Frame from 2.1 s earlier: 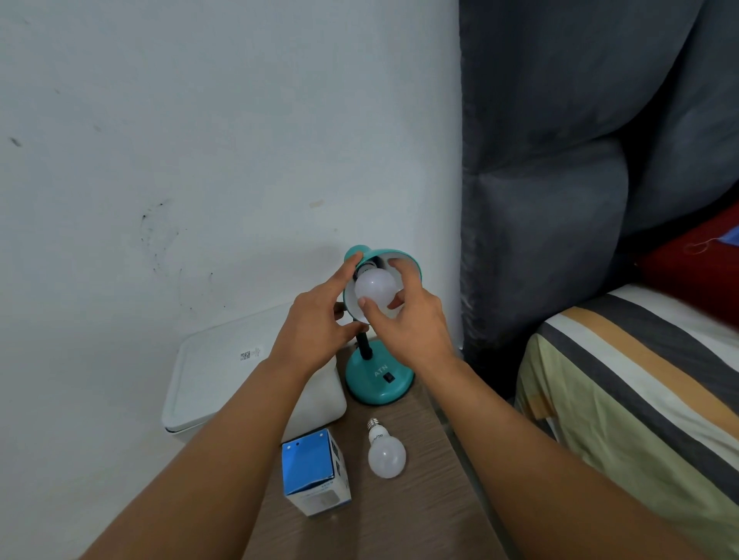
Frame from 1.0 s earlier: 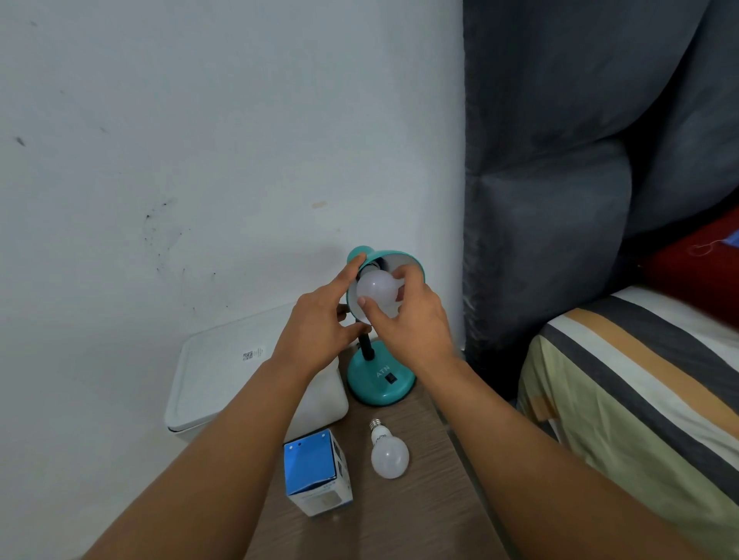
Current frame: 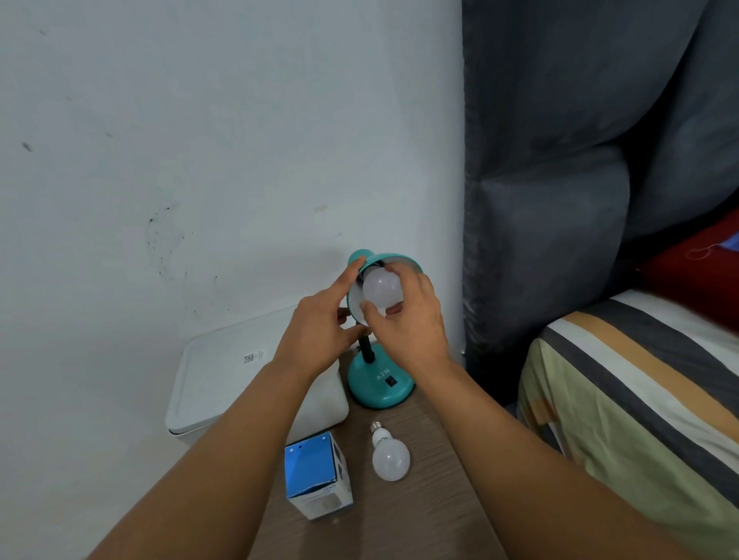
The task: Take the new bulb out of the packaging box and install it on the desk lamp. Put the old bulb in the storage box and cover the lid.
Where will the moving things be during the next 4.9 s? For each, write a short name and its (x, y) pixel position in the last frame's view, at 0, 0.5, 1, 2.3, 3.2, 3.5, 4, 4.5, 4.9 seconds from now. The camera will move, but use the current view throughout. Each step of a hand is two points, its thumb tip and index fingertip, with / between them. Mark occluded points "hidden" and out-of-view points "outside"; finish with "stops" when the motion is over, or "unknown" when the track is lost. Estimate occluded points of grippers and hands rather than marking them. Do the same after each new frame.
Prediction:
white storage box lid: (240, 366) (240, 366) (240, 366) (240, 366) (245, 346) (261, 383) (323, 528) outside outside
left hand: (372, 323)/(362, 255) (374, 322)/(361, 255) (375, 324)/(360, 256) (217, 416)/(182, 384) (201, 410)/(147, 376) (205, 475)/(132, 422) outside outside outside
right hand: (367, 302)/(387, 265) (365, 297)/(398, 271) (365, 297)/(398, 276) (285, 407)/(298, 348) (263, 388)/(314, 311) (297, 443)/(338, 347) outside/(406, 505) outside outside

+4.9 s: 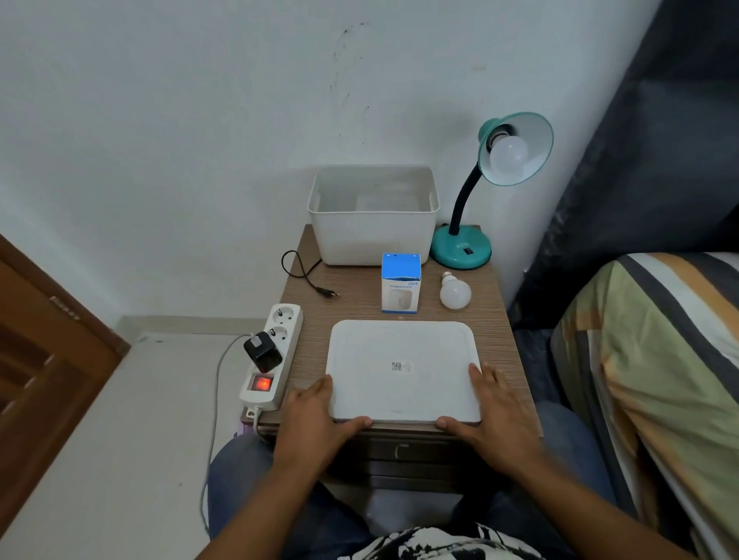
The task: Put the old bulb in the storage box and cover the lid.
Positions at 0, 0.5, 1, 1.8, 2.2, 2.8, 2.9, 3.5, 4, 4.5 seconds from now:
white light bulb: (455, 292) (455, 292) (454, 291) (438, 202) (409, 198) (411, 202) stops
left hand: (372, 410)/(327, 371) (369, 368)/(336, 341) (352, 227)/(307, 198) (350, 207)/(309, 195) (348, 211)/(305, 192) (346, 214)/(305, 194) (342, 218)/(306, 192) (364, 298)/(335, 264) (377, 412)/(333, 350) (377, 419)/(334, 350)
right hand: (438, 413)/(475, 358) (458, 346)/(476, 324) (441, 295)/(459, 268) (425, 213)/(438, 180) (396, 202)/(407, 180) (401, 207)/(413, 185) (407, 198)/(421, 170) (452, 315)/(464, 283) (445, 409)/(463, 352) (449, 421)/(474, 357)

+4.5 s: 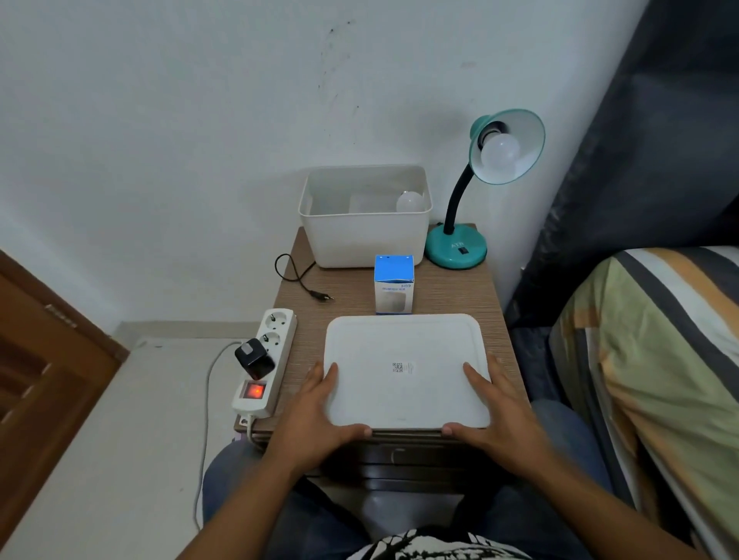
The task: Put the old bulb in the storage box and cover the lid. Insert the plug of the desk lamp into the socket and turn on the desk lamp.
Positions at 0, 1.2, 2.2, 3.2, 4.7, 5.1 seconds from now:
white storage box lid: (405, 369) (371, 191) stops
black lamp plug: (320, 296) (320, 296) (320, 296) (321, 295) (274, 309) (274, 316)
left hand: (370, 426)/(327, 356) (339, 217)/(307, 175) (329, 213)/(299, 185) (265, 328)/(270, 310) stops
right hand: (443, 426)/(468, 359) (396, 215)/(422, 180) (394, 202)/(417, 171) (310, 300)/(314, 287) (274, 309)/(264, 301) (273, 314)/(265, 312)

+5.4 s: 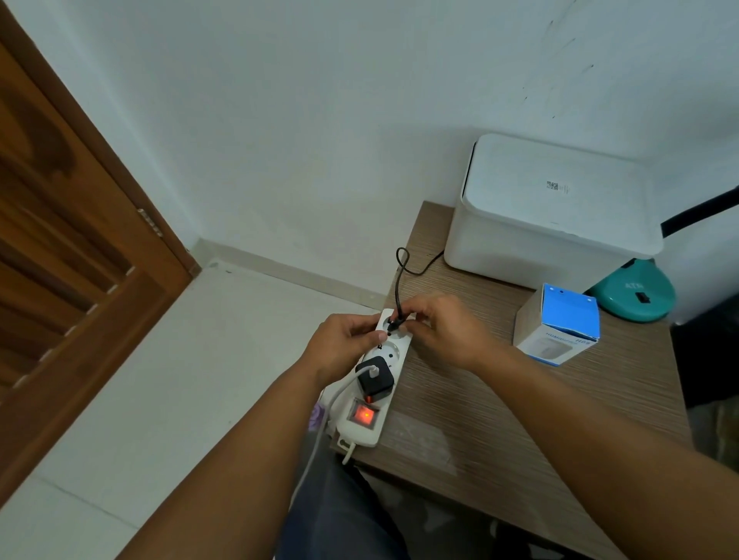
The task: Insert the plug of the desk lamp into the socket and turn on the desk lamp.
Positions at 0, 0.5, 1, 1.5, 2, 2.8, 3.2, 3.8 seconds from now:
left hand: (383, 334)/(388, 316) (382, 335)/(388, 317) (383, 335)/(390, 320) (379, 296)/(375, 282) (613, 372)/(611, 355) (648, 356)/(624, 293) (659, 365)/(628, 293) (665, 366)/(629, 292)
right hand: (403, 323)/(391, 318) (399, 325)/(392, 319) (401, 324)/(393, 308) (522, 377)/(513, 356) (674, 414)/(674, 388) (648, 328)/(668, 294) (639, 325)/(651, 292) (640, 325)/(649, 293)

